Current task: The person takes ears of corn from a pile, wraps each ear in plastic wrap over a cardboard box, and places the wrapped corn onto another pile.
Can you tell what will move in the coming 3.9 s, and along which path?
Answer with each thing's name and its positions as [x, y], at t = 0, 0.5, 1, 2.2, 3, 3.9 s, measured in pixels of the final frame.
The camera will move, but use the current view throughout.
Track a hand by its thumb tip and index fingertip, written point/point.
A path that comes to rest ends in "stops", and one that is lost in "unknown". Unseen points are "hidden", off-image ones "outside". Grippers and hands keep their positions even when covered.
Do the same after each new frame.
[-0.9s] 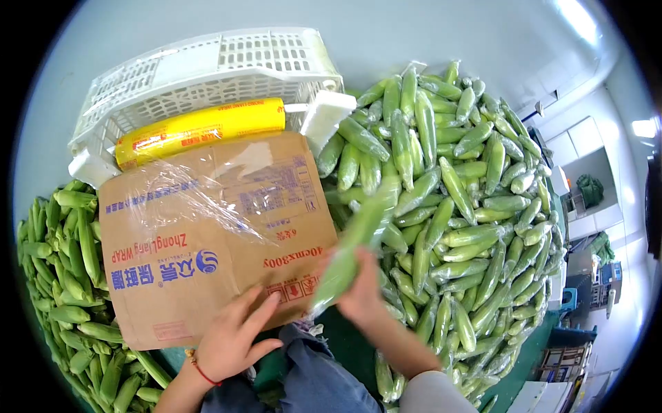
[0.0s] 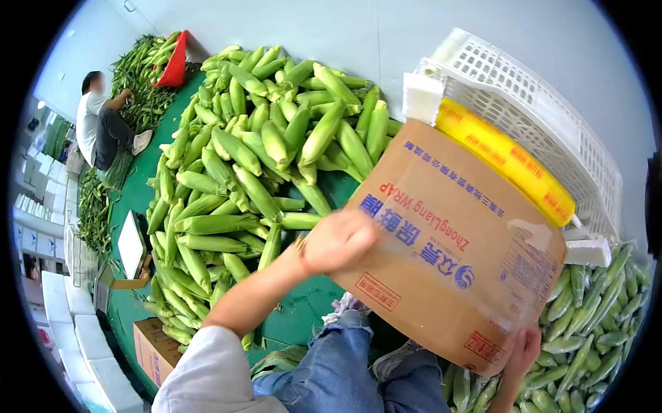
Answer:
green ear of corn: [271, 249] [274, 246] [468, 319] [460, 314] [495, 342] [524, 376]
clear plastic wrap sheet: [460, 232] [447, 251] [463, 256] [481, 246] [506, 248] [529, 261]
left hand: [373, 241]/[374, 238] [281, 274]/[263, 247] [406, 318]/[451, 303] [441, 304]/[462, 255] [487, 295]/[511, 245] [458, 374]/[469, 341]
right hand: [517, 332]/[517, 332] [484, 355]/[483, 356] [473, 363]/[476, 363] [457, 321]/[475, 306] [486, 343]/[459, 336] [573, 370]/[583, 343]

